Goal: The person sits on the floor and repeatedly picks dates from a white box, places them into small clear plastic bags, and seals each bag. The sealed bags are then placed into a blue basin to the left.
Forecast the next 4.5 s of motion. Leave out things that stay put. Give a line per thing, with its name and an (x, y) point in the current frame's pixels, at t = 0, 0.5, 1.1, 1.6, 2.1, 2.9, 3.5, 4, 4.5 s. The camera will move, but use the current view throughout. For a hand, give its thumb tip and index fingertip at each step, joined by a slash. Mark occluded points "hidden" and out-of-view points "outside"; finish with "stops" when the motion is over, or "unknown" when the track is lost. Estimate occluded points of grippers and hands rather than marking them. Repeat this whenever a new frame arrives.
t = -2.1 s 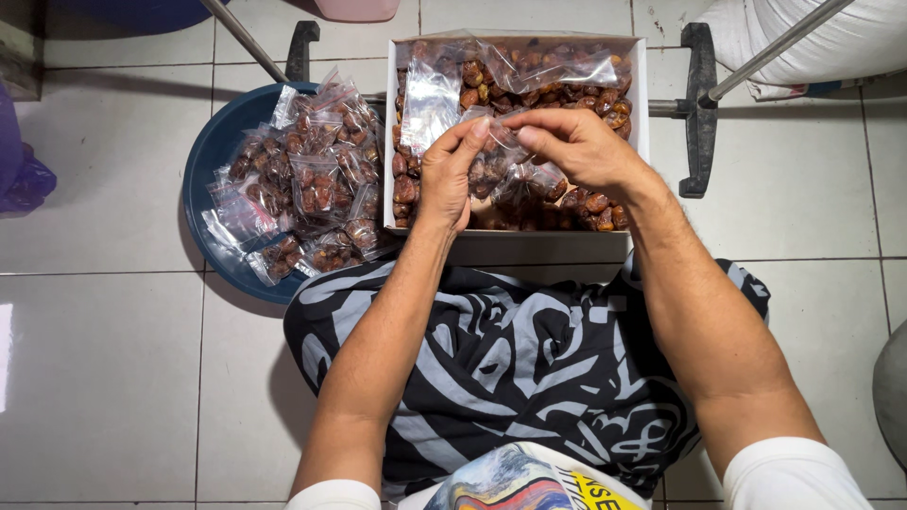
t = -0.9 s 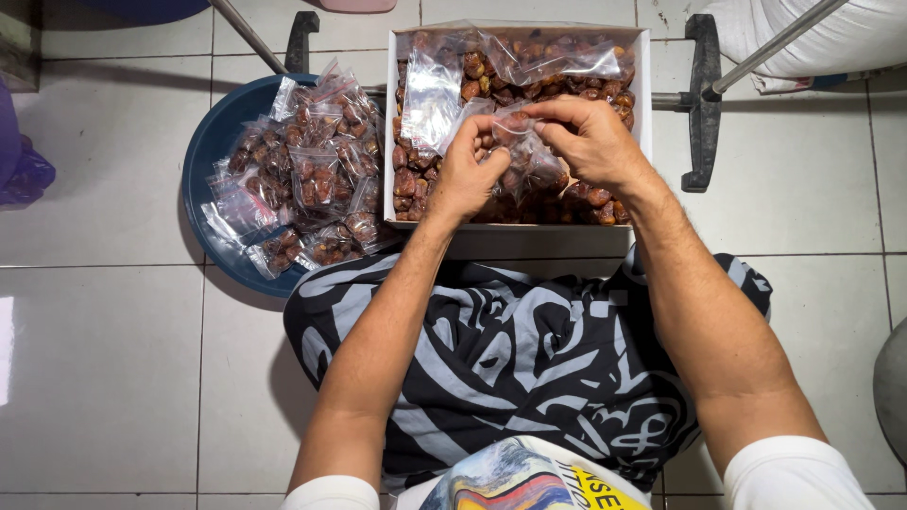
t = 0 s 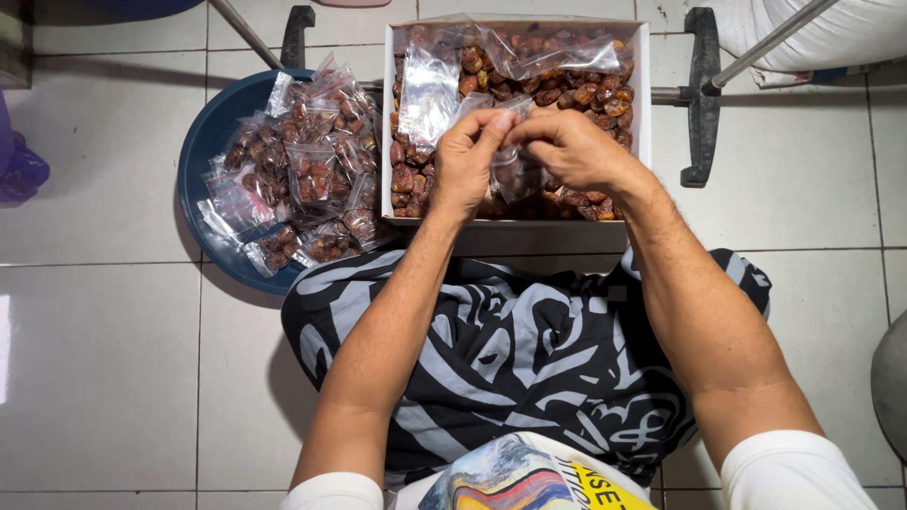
small clear zip bag filled with dates: (512, 159) (512, 152) (512, 150) (508, 158) (508, 166) (509, 170) (506, 174) (509, 176) (509, 182)
left hand: (505, 117)/(515, 117) (493, 124)/(505, 117) (488, 123)/(502, 118) (505, 138)/(503, 129) (493, 130)/(500, 135) (499, 142)/(503, 138) (503, 139)/(505, 141) (507, 146)/(508, 147) (511, 153)/(511, 154)
right hand: (525, 142)/(508, 146) (541, 129)/(511, 121) (532, 121)/(528, 98) (528, 131)/(529, 133) (529, 137)/(532, 143) (523, 145)/(527, 148) (517, 150)/(515, 147) (521, 152)/(530, 155) (518, 158)/(522, 158)

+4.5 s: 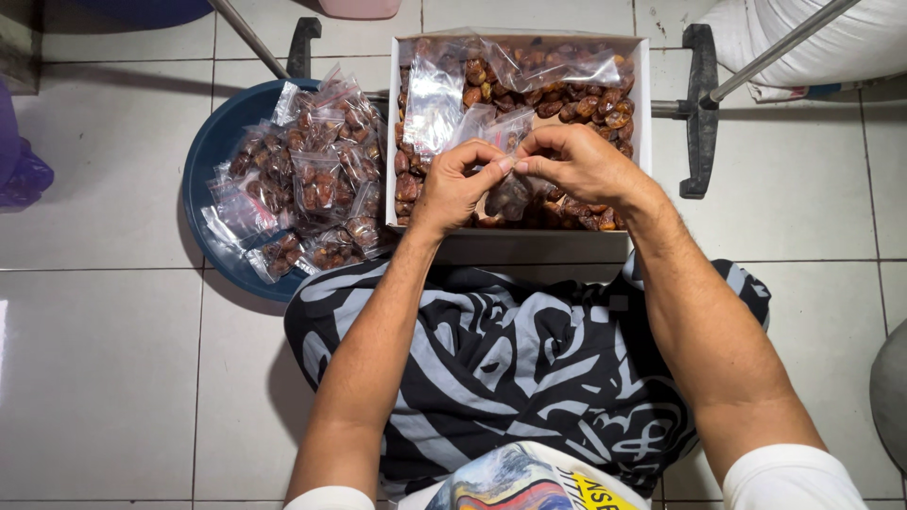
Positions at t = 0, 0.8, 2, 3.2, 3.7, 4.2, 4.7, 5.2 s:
small clear zip bag filled with dates: (507, 191) (510, 183) (516, 181) (518, 179) (510, 166) stops
right hand: (517, 168)/(520, 168) (529, 164)/(535, 165) (530, 152)/(529, 151) (525, 169)/(521, 162) (522, 191)/(513, 160) (525, 172)/(524, 157) (519, 181)/(514, 156) (529, 182)/(514, 157)

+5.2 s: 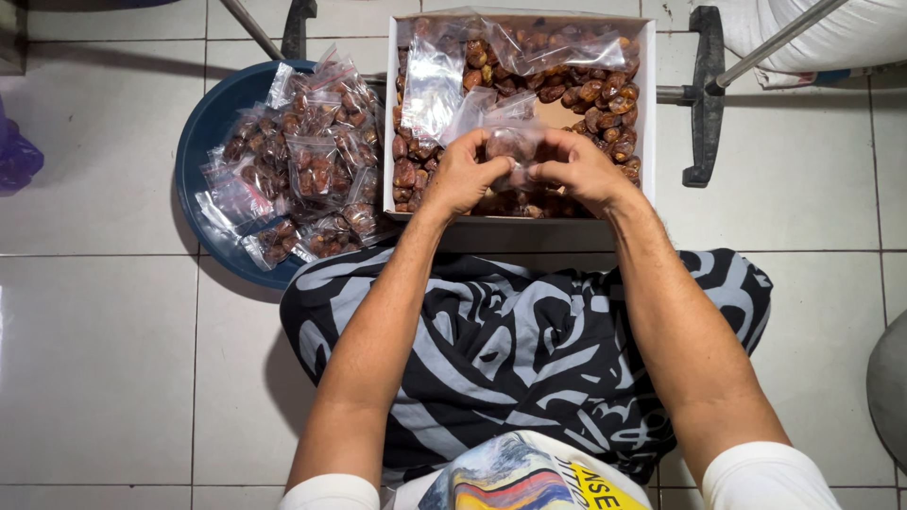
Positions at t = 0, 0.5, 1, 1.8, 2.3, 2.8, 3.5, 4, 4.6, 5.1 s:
small clear zip bag filled with dates: (513, 152) (518, 149) (516, 155) (572, 113) (530, 114) (524, 109) stops
small clear zip bag with red stripe: hidden hidden hidden (493, 132) (493, 132) (482, 125) (495, 113) (499, 121) (500, 129) (478, 125)
left hand: (507, 165)/(506, 147) (514, 161)/(514, 130) (508, 147)/(511, 140) (477, 131)/(478, 122) (462, 159)/(463, 138) (438, 143)/(445, 130) (492, 126)/(451, 86) (493, 113)/(457, 71) (487, 109)/(486, 115) (449, 133)/(450, 123)
right hand: (532, 173)/(516, 148) (529, 169)/(523, 151) (529, 161)/(529, 173) (584, 109)/(586, 98) (537, 117)/(553, 83) (511, 147)/(508, 137) (516, 101)/(511, 102) (530, 90)/(526, 89) (515, 117)/(514, 125) (492, 159)/(497, 140)

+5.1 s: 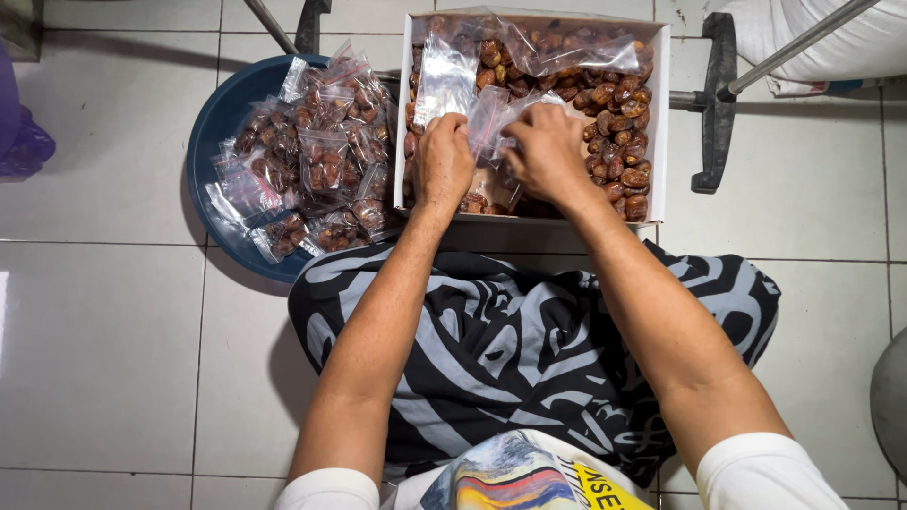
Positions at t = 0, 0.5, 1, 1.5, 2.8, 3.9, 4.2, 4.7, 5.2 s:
small clear zip bag with red stripe: (492, 125) (494, 115) (509, 140) (513, 151) (507, 140) (572, 150) stops
left hand: (462, 133)/(462, 122) (509, 151)/(488, 119) (506, 138)/(498, 148) (509, 134)/(500, 147) (491, 143)/(486, 126) (565, 179)/(583, 116) (563, 164)/(573, 113) (568, 178)/(555, 116) (542, 130)/(539, 141)
right hand: (504, 159)/(509, 140) (511, 165)/(510, 139) (520, 124)/(531, 113) (514, 138)/(521, 161) (522, 127)/(526, 127) (567, 156)/(568, 152) (563, 163)/(561, 148) (576, 176)/(588, 145) (597, 157)/(594, 124)

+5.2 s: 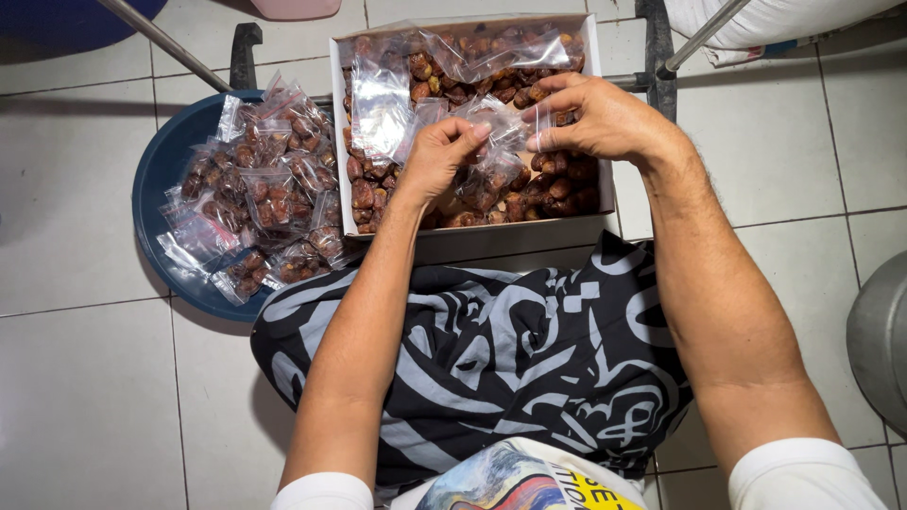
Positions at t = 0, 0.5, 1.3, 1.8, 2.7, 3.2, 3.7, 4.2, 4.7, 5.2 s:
small clear zip bag with red stripe: (503, 142) (507, 146) (496, 136) (497, 134) (508, 139) (502, 153) (506, 161) (497, 142) (498, 138) (506, 140)
brown date: hidden hidden hidden (551, 123) (507, 135) (496, 165) (497, 178) (487, 186) hidden hidden
left hand: (482, 131)/(482, 142) (521, 165)/(518, 115) (527, 142)/(494, 110) (527, 148)/(495, 113) (532, 158)/(520, 110) (504, 109)/(512, 113) (514, 113)/(522, 117) (504, 149)/(497, 99) (526, 148)/(498, 112) (539, 161)/(504, 117)
right hand: (533, 151)/(527, 118) (510, 154)/(513, 134) (550, 131)/(549, 118) (562, 119)/(563, 113) (517, 125)/(520, 115) (524, 130)/(515, 125) (560, 166)/(504, 163) (520, 136)/(520, 131) (535, 126)/(527, 120) (565, 158)/(569, 142)

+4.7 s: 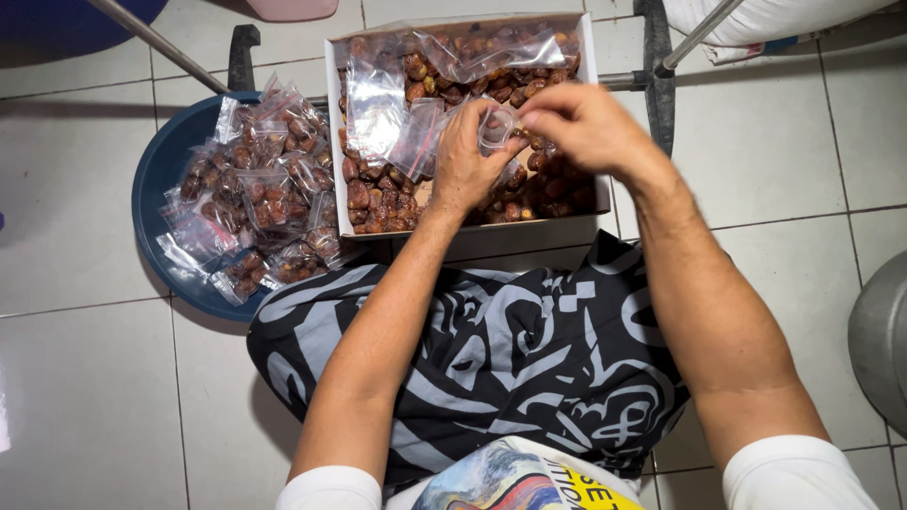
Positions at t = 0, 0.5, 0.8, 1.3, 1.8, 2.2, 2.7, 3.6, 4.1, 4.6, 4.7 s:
small clear zip bag with red stripe: (496, 136) (504, 138) (509, 139) (507, 142) (517, 141) (515, 146) (511, 144) (498, 143) (500, 142) (495, 144) (490, 146)
brown date: hidden (561, 133) (551, 122) (517, 125) (522, 140) (520, 142) (514, 141) (499, 140) (498, 146) (491, 155) (486, 157)
left hand: (524, 146)/(495, 110) (537, 159)/(502, 115) (538, 160)/(502, 110) (517, 161)/(509, 111) (504, 116)/(510, 108) (504, 111)/(505, 115) (493, 102)/(498, 105) (484, 100)/(492, 105) (488, 101)/(497, 102) (481, 103)/(491, 108) (479, 99)/(490, 100)
right hand: (532, 124)/(525, 118) (564, 156)/(569, 139) (560, 130)/(547, 119) (514, 142)/(521, 127) (536, 112)/(534, 110) (535, 134)/(528, 117) (524, 148)/(509, 107) (514, 148)/(501, 117) (507, 171)/(498, 129) (517, 154)/(506, 131) (516, 147)/(511, 138)

